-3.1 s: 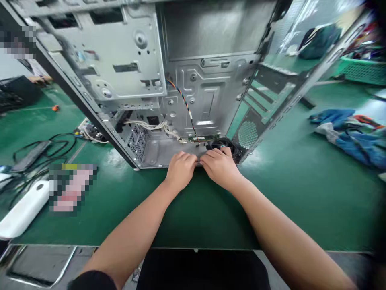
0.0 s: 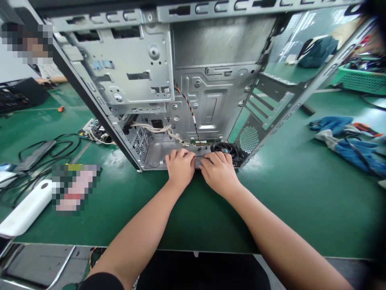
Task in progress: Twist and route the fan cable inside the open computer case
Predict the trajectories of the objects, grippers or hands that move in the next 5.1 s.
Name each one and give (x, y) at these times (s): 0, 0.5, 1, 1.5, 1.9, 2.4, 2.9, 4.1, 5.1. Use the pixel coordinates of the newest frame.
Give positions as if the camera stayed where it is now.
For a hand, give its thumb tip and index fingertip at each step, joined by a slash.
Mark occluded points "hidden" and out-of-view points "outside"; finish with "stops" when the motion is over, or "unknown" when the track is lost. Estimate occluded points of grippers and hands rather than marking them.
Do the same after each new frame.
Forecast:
multicolored twisted fan cable: (194, 118) (194, 118) (194, 118) (206, 110) (195, 120) (191, 131) (194, 132) (203, 119) (202, 119)
left hand: (194, 158)/(194, 158) (196, 161)/(197, 155) (198, 163)/(197, 159) (198, 162)/(197, 156) (191, 156)/(195, 154) (194, 158)/(198, 162) (197, 158)/(198, 162) (201, 169)/(202, 164) (202, 168)/(204, 166)
right hand: (202, 165)/(202, 163) (200, 161)/(199, 150) (187, 156)/(193, 140) (209, 153)/(202, 135) (200, 161)/(199, 160) (193, 168)/(194, 171) (194, 170)/(200, 173) (205, 155)/(209, 167) (208, 156)/(211, 167)

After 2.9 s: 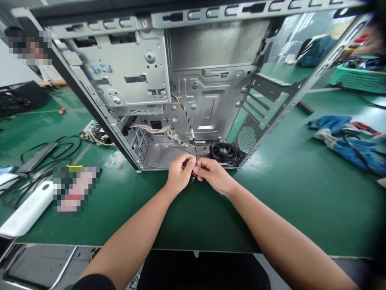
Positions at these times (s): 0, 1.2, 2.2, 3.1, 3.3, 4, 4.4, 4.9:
multicolored twisted fan cable: (192, 132) (201, 120) (200, 120) (199, 120) (199, 121) (198, 125) stops
left hand: (195, 159)/(196, 162) (200, 169)/(201, 164) (200, 168)/(202, 166) (200, 167)/(201, 165) (200, 165)/(200, 167) (197, 168)/(195, 166) (197, 168)/(195, 170) (195, 166)/(193, 169)
right hand: (192, 170)/(199, 173) (203, 155)/(207, 167) (206, 156)/(209, 167) (205, 156)/(211, 167) (204, 155)/(209, 166) (201, 157)/(203, 169) stops

